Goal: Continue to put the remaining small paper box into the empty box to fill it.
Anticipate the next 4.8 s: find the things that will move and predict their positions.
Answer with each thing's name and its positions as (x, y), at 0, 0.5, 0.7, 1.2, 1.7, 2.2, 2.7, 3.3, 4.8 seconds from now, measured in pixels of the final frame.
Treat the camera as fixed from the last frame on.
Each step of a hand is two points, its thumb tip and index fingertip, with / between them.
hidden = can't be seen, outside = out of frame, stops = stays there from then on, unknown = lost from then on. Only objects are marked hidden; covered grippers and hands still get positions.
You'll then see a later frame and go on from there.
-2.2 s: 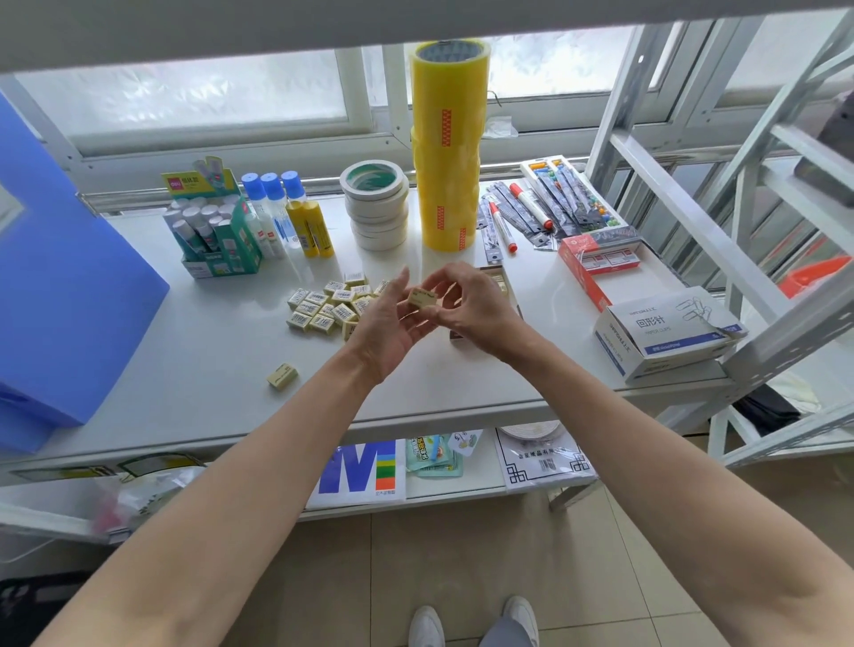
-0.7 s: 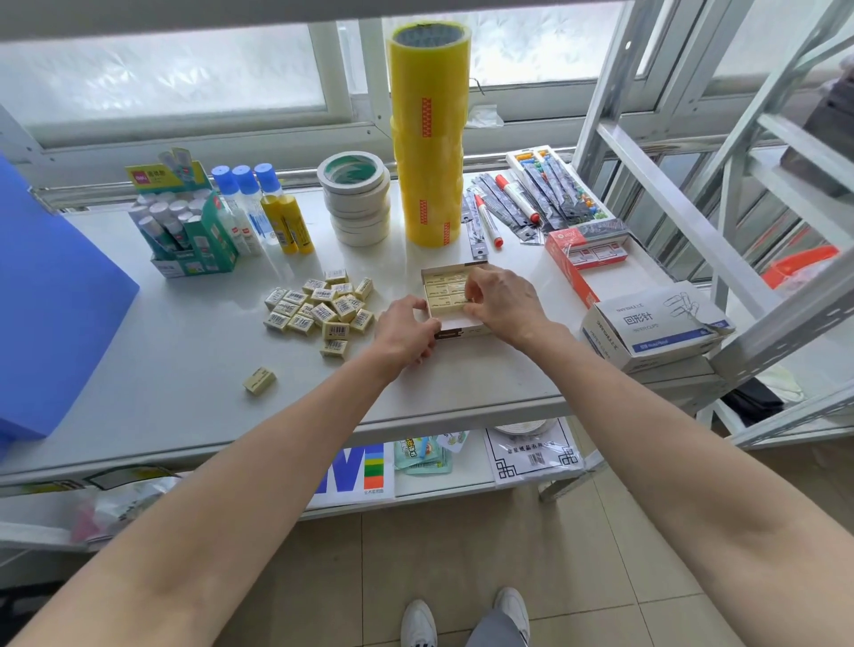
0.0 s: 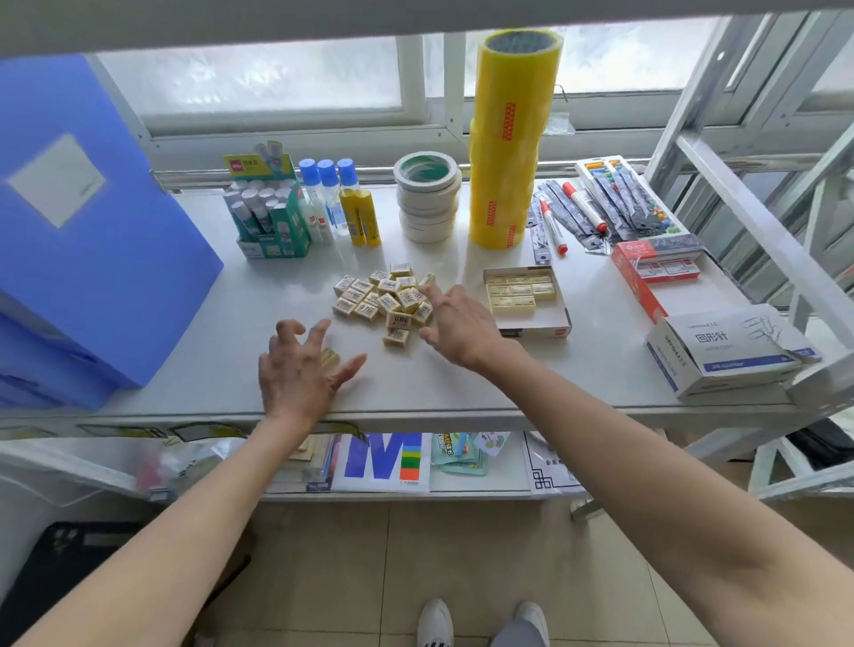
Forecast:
bunch of small yellow paper boxes: (398, 324) (398, 324) (402, 325) (406, 322) (404, 320) (403, 320) (392, 314) (377, 306) (495, 316)
small yellow paper box: hidden hidden hidden hidden (428, 305) hidden hidden (425, 300) (516, 293)
left hand: (359, 356)/(323, 324) (419, 347)/(393, 281) (399, 340)/(405, 283) (419, 333)/(410, 292) (419, 332)/(393, 301) (419, 330)/(396, 295) (412, 314)/(406, 298) (381, 279)/(383, 272) (513, 287)/(513, 292)
right hand: (419, 326)/(422, 286) (420, 322)/(433, 285) (413, 318)/(425, 293) (423, 323)/(420, 310) (421, 313)/(420, 306) (418, 317)/(416, 311) (425, 310)/(421, 303) (422, 295)/(418, 291) (520, 291)/(519, 278)

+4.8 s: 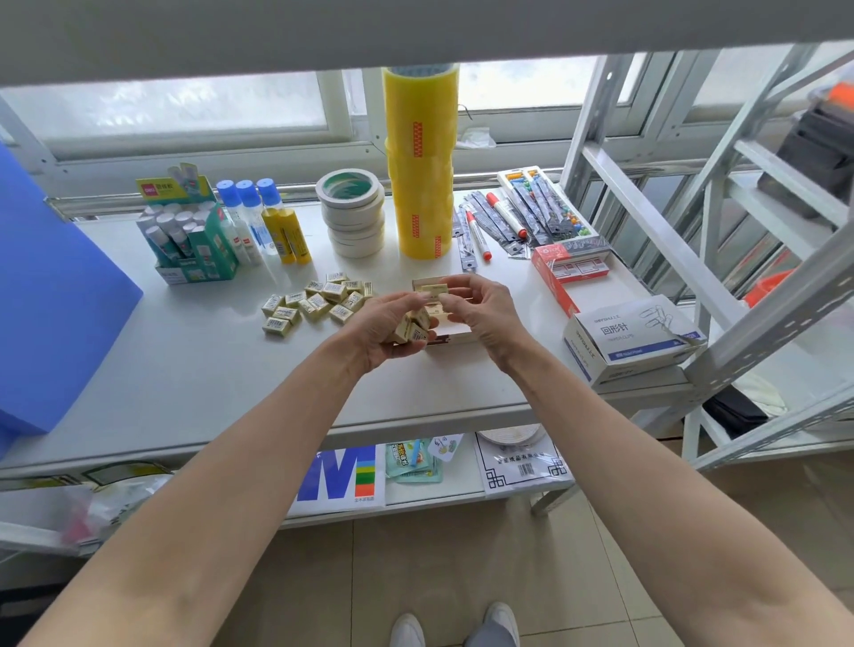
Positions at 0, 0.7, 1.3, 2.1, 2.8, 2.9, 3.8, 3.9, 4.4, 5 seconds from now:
bunch of small yellow paper boxes: (411, 326) hidden hidden (384, 318) (385, 343) (385, 344) (389, 348) (390, 353) (392, 351) hidden
small yellow paper box: (438, 302) (474, 301) (472, 306) hidden hidden hidden hidden hidden hidden hidden
small yellow paper box: hidden hidden hidden (392, 302) (414, 305) (415, 306) (422, 309) (424, 310) (425, 315) (435, 323)
left hand: (432, 296)/(435, 300) (424, 301)/(410, 304) (423, 322)/(413, 306) (389, 284)/(408, 295) (408, 308)/(409, 313) (410, 310)/(410, 314) (415, 318)/(413, 317) (420, 324)/(417, 321) (421, 310)/(420, 326) (423, 329)/(417, 330)
right hand: (441, 299)/(439, 286) (468, 304)/(474, 293) (476, 312)/(473, 296) (420, 294)/(417, 296) (412, 304)/(415, 305) (426, 299)/(418, 304) (430, 323)/(426, 302) (435, 323)/(422, 299) (412, 325)/(413, 289) (440, 326)/(441, 316)

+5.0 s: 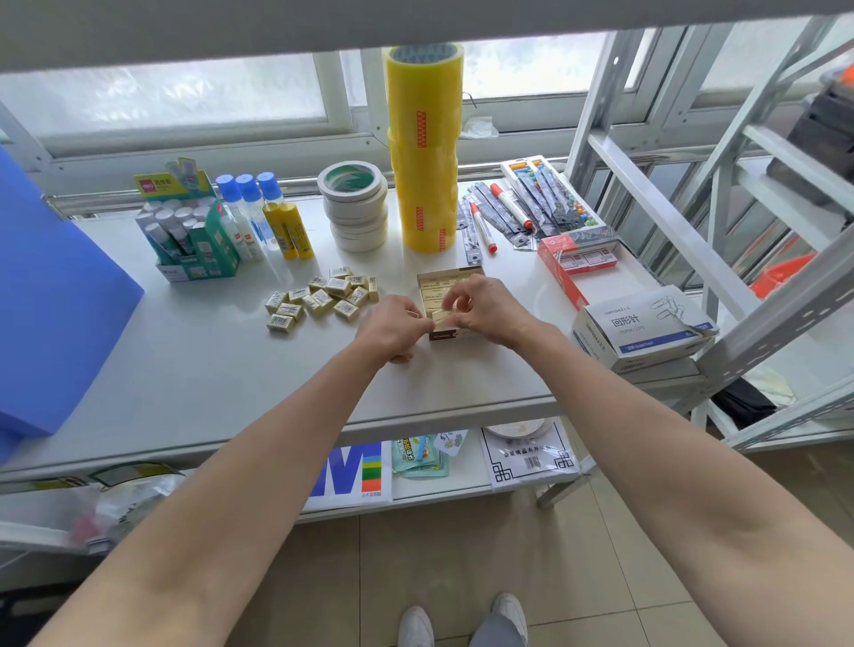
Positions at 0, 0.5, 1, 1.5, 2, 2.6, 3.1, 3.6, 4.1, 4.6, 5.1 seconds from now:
bunch of small yellow paper boxes: hidden hidden hidden hidden (389, 328) (392, 346) (406, 348) (415, 349) (417, 350) (414, 349) (402, 345)
small yellow paper box: hidden hidden hidden hidden hidden (405, 330) (447, 302) (448, 313) (460, 315) stops
left hand: (430, 324)/(424, 325) (429, 327)/(424, 330) (427, 329)/(425, 331) (427, 327)/(423, 330) (391, 287)/(417, 309) (410, 306)/(428, 317) (430, 311)/(437, 328) (441, 316)/(444, 324) (420, 324)/(430, 329) (417, 323)/(430, 328) (414, 312)/(418, 318)
right hand: (447, 320)/(448, 310) (450, 322)/(453, 313) (445, 326)/(452, 314) (441, 326)/(446, 310) (438, 289)/(442, 296) (402, 305)/(411, 311) (440, 294)/(445, 304) (444, 318)/(454, 306) (458, 316)/(466, 309) (458, 314)/(470, 310) (461, 300)/(467, 304)

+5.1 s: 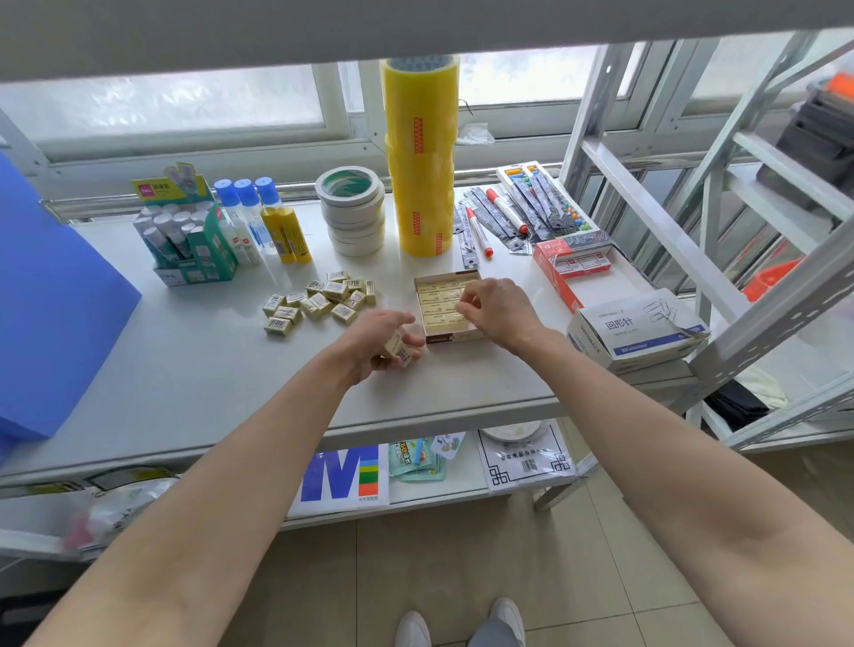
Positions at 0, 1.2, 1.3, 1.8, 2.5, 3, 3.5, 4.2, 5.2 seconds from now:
bunch of small yellow paper boxes: (399, 348) (408, 342) (404, 339) hidden hidden hidden hidden (385, 332) (388, 356)
small yellow paper box: hidden (431, 309) (459, 306) (480, 315) (478, 314) (479, 313) (476, 315) hidden hidden
left hand: (411, 315)/(415, 321) (422, 308)/(428, 318) (415, 305)/(418, 317) (430, 321)/(429, 335) (423, 327)/(428, 331) (419, 329)/(429, 332) (418, 329)/(429, 333) (400, 304)/(407, 310) (421, 315)/(426, 332)
right hand: (458, 304)/(464, 307) (430, 314)/(440, 308) (454, 308)/(463, 301) (479, 318)/(477, 307) (478, 320)/(479, 306) (485, 311)/(482, 300) (480, 318)/(480, 309) (429, 302)/(433, 307) (418, 332)/(425, 316)

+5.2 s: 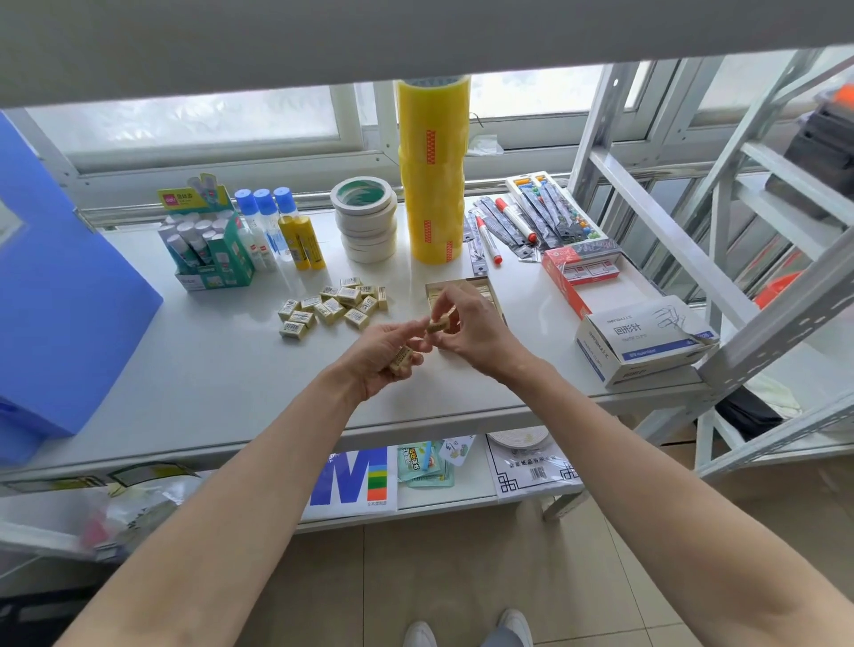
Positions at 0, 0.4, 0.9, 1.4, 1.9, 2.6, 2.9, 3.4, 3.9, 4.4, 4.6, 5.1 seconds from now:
bunch of small yellow paper boxes: (399, 359) (403, 358) (408, 355) (412, 364) (419, 363) (396, 340) (392, 340) (397, 343) (407, 345) hidden hidden hidden
small yellow paper box: (436, 326) (441, 324) (440, 328) (462, 326) (448, 334) hidden hidden hidden hidden hidden hidden (448, 334)
small yellow paper box: hidden hidden hidden hidden hidden hidden (399, 335) (431, 311) (441, 320) (443, 327) (447, 320) (476, 324)
left hand: (432, 319)/(436, 336) (436, 323)/(438, 333) (438, 327)/(431, 332) (432, 338)/(430, 332) (436, 337)/(432, 331) (380, 302)/(418, 327) (386, 297)/(417, 324) (422, 311)/(426, 319) (434, 329)/(436, 321) (443, 338)/(443, 325) (442, 323)/(438, 320) (436, 337)/(432, 329)
right hand: (429, 336)/(436, 321) (449, 335)/(440, 314) (428, 342)/(433, 321) (465, 331)/(462, 316) (461, 330)/(453, 334) (413, 322)/(414, 313) (401, 346)/(404, 328) (431, 329)/(432, 301) (436, 327)/(443, 313) (448, 324)/(450, 305) (438, 331)/(446, 310) (474, 328)/(472, 315)

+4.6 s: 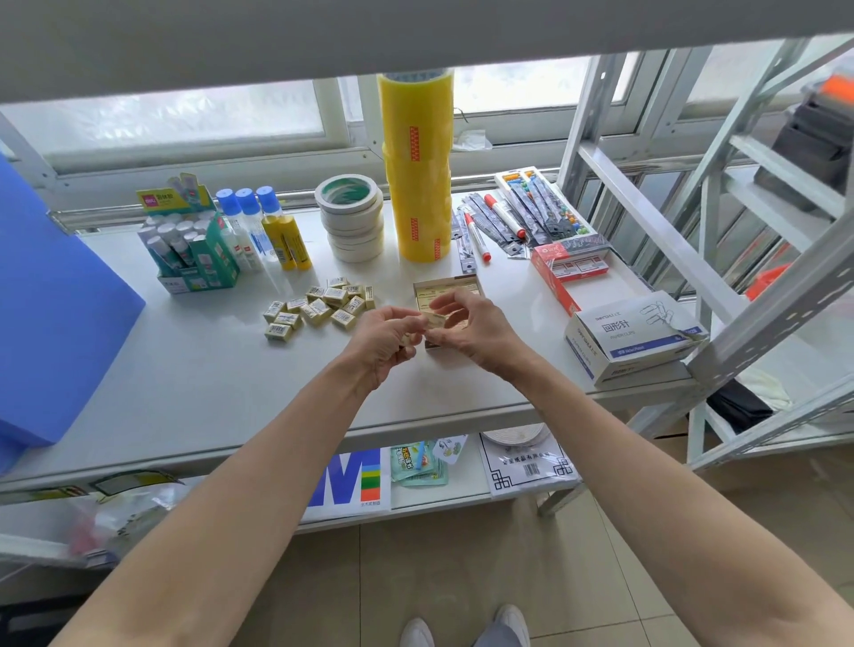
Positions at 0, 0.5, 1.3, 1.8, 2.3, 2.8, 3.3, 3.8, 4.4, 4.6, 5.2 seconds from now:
small yellow paper box: (434, 320) (464, 323) (455, 331) hidden hidden hidden (458, 331) (458, 331) (458, 331) (458, 331) hidden
small yellow paper box: hidden hidden hidden (395, 340) (404, 321) (440, 319) (488, 316) (479, 326) (476, 329) (475, 328) hidden
small yellow paper box: hidden hidden hidden (378, 349) (375, 348) hidden hidden hidden hidden hidden (392, 324)
left hand: (429, 323)/(425, 320) (424, 337)/(420, 329) (421, 335)/(418, 329) (398, 311)/(407, 315) (400, 308)/(409, 312) (436, 322)/(440, 330) (434, 318)/(422, 313) (430, 332)/(417, 323) (429, 334)/(417, 325) (429, 333)/(418, 325) (390, 322)/(398, 301)
right hand: (425, 331)/(433, 310) (462, 327)/(460, 314) (464, 326)/(453, 331) (429, 303)/(422, 303) (401, 332)/(411, 324) (435, 318)/(447, 307) (483, 322)/(489, 306) (486, 320)/(479, 315) (490, 323)/(477, 330) (490, 324)/(479, 331) (402, 325)/(408, 319)

